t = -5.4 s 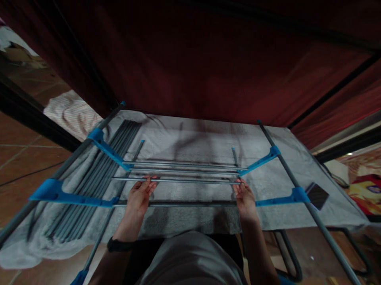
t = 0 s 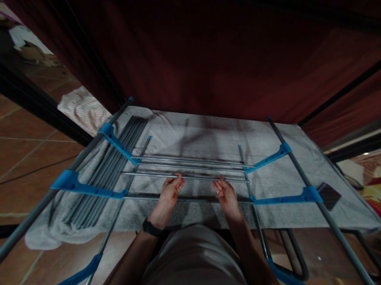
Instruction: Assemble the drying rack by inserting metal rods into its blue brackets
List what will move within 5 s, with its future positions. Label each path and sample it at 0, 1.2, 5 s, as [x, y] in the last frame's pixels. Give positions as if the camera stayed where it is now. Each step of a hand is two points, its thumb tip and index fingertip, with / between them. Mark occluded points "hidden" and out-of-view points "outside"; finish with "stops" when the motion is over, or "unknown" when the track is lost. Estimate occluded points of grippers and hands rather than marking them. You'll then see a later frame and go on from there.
thin silver metal rod: [187, 177] [184, 176] [198, 179]
left hand: [183, 176]/[177, 178] [177, 173]/[170, 179] [149, 173]/[147, 174]
right hand: [220, 179]/[221, 180] [238, 179]/[237, 180] unknown

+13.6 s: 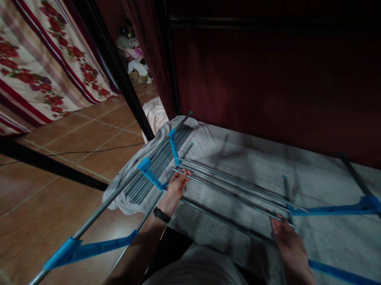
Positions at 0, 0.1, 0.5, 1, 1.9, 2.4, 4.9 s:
thin silver metal rod: [225, 194] [222, 192] [219, 190] [220, 190] [220, 190] [220, 190] [234, 198]
left hand: [189, 172]/[185, 172] [191, 173]/[186, 174] [195, 180]/[192, 177] [197, 182]/[197, 178] [194, 180]/[196, 178] [194, 181]/[196, 177] [189, 177]/[187, 174]

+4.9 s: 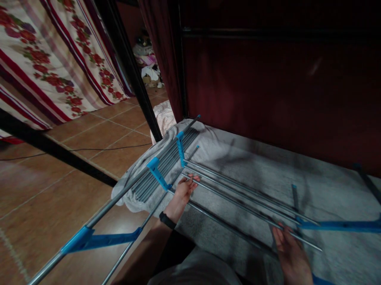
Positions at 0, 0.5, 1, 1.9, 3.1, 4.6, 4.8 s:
thin silver metal rod: [238, 204] [239, 205] [229, 199] [218, 191] [226, 197] [241, 206] [240, 205]
left hand: [194, 179]/[192, 177] [190, 177]/[190, 177] [202, 185]/[200, 184] [206, 187]/[204, 184] [214, 188]/[211, 189] [196, 178]/[196, 180] [196, 178]/[195, 179]

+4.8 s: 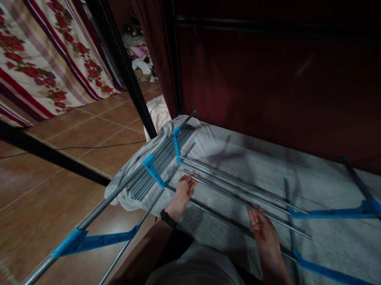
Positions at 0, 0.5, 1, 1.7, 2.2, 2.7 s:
thin silver metal rod: [236, 199] [236, 198] [226, 195] [216, 187] [213, 186] [220, 188]
left hand: [192, 175]/[192, 176] [195, 173]/[190, 178] [221, 189]/[216, 190] [220, 189]/[214, 189] [216, 188]/[212, 188] [217, 185]/[210, 189]
right hand: [254, 222]/[249, 212] [250, 215]/[249, 211] [244, 205]/[246, 206] [265, 210]/[264, 212] [284, 218]/[279, 216] [287, 224]/[286, 223]

